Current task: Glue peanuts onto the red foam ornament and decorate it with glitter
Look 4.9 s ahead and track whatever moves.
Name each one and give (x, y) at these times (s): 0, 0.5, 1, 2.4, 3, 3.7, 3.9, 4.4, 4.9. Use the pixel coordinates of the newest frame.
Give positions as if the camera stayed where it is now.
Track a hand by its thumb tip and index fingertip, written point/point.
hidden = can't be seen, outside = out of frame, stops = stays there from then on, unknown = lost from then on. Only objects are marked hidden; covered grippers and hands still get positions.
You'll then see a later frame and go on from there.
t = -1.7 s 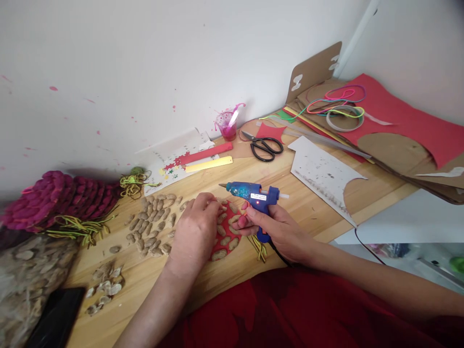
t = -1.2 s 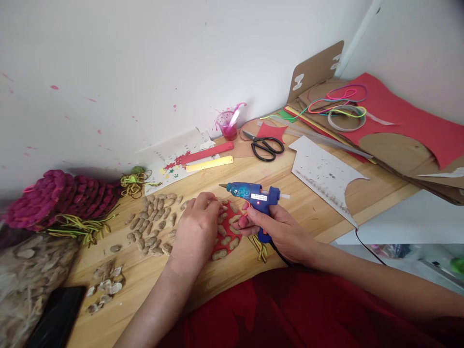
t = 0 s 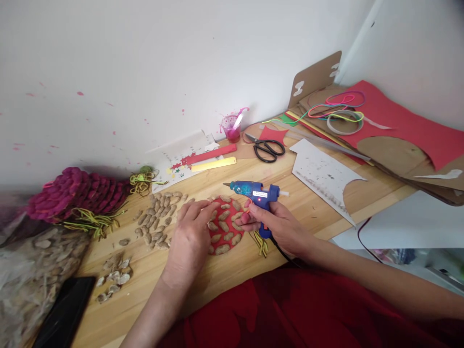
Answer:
left hand: (203, 217)/(219, 205) (209, 223)/(224, 208) (214, 223)/(227, 208) (227, 223)/(229, 210) (227, 224)/(229, 210) (228, 223)/(229, 210) (229, 224)/(230, 211) stops

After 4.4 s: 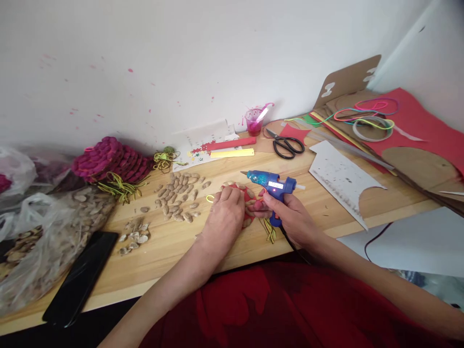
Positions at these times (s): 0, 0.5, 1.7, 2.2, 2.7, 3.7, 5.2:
left hand: (243, 209)/(243, 200) (244, 208)/(243, 198) (245, 211)/(245, 202) (236, 210)/(242, 195) (244, 211)/(249, 201) (205, 183)/(209, 184) (229, 190)/(228, 191)

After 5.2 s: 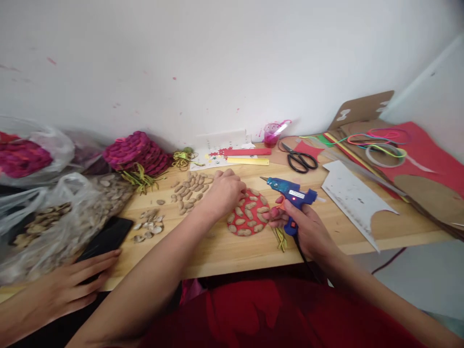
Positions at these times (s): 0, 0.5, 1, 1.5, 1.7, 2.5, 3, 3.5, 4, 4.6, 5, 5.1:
blue hot glue gun: (294, 192) (293, 192) (298, 198) (299, 225) (298, 228) (294, 231) (293, 231) (293, 228) (292, 228) (293, 230) (293, 239) (293, 239)
peanut shell half: hidden hidden (231, 198) (233, 216) (233, 219) (231, 222) (231, 222) (231, 221) (230, 220) (229, 217) stops
left hand: (244, 194)/(242, 195) (242, 193)/(242, 196) (232, 203)/(230, 205) (233, 220)/(236, 214) (233, 222)/(235, 215) (230, 224)/(232, 215) (230, 224)/(232, 218) (229, 226)/(231, 219) (227, 225)/(230, 218) (226, 221)/(228, 216) stops
right hand: (282, 200)/(278, 201) (280, 201)/(278, 201) (291, 207)/(280, 217) (293, 240)/(279, 253) (291, 242)/(279, 253) (289, 247)/(294, 278) (287, 245)/(290, 270) (285, 242)/(284, 259) (286, 241)/(283, 257) (286, 245)/(285, 263) (284, 254)/(278, 265) (283, 254)/(277, 266)

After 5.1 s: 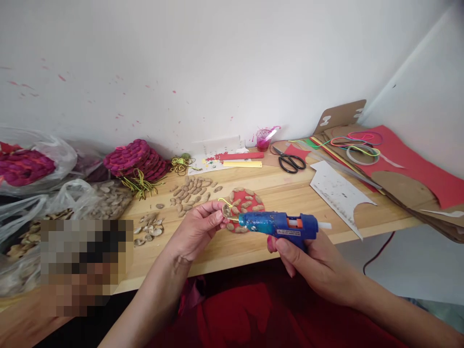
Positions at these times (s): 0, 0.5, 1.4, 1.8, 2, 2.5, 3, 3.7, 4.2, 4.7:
blue hot glue gun: (283, 225) (281, 226) (283, 226) (284, 226) (285, 225) (289, 217) (288, 188) (280, 187) stops
peanut shell half: (227, 211) (227, 212) (225, 212) (226, 211) (226, 211) (227, 207) (239, 196) (239, 191) hidden hidden
left hand: (225, 214)/(227, 211) (226, 215)/(226, 214) (224, 215)/(224, 214) (224, 215)/(226, 213) (224, 215)/(226, 213) (226, 211)/(228, 211) (237, 194)/(238, 196) stops
right hand: (275, 238)/(271, 250) (275, 238)/(275, 255) (276, 239)/(279, 256) (278, 237)/(281, 255) (278, 237)/(282, 254) (281, 226)/(280, 241) (283, 189)/(273, 201) (276, 189)/(265, 199) stops

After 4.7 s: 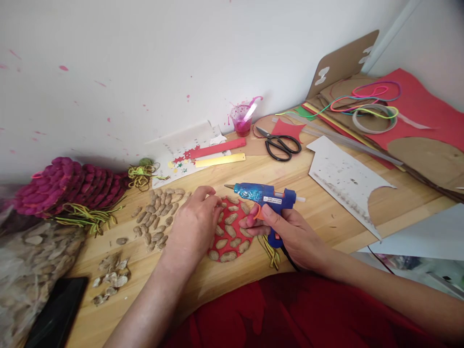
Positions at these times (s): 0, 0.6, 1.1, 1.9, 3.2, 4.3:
blue hot glue gun: (270, 198) (269, 197) (269, 197) (268, 198) (279, 191) (248, 154)
left hand: (217, 206)/(219, 207) (207, 199)/(211, 200) (217, 204)/(220, 205) (219, 204)/(221, 207) (218, 204)/(220, 209) (217, 205)/(222, 210)
right hand: (261, 206)/(250, 213) (261, 206)/(250, 216) (261, 207)/(249, 215) (259, 208)/(251, 214) (271, 193)/(262, 211) (246, 151)/(236, 168)

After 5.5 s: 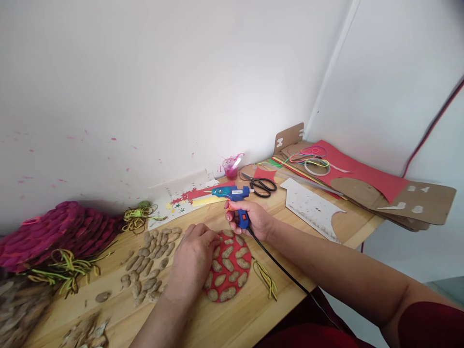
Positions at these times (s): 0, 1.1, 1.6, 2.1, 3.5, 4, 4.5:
blue hot glue gun: (235, 193) (236, 194) (258, 192) (317, 195) (330, 178) (321, 183) (321, 181)
right hand: (228, 204)/(227, 207) (228, 204)/(226, 208) (249, 199)/(246, 205) (311, 203)/(303, 209) (319, 181)/(313, 187) (310, 186)/(307, 191) (309, 185)/(306, 190)

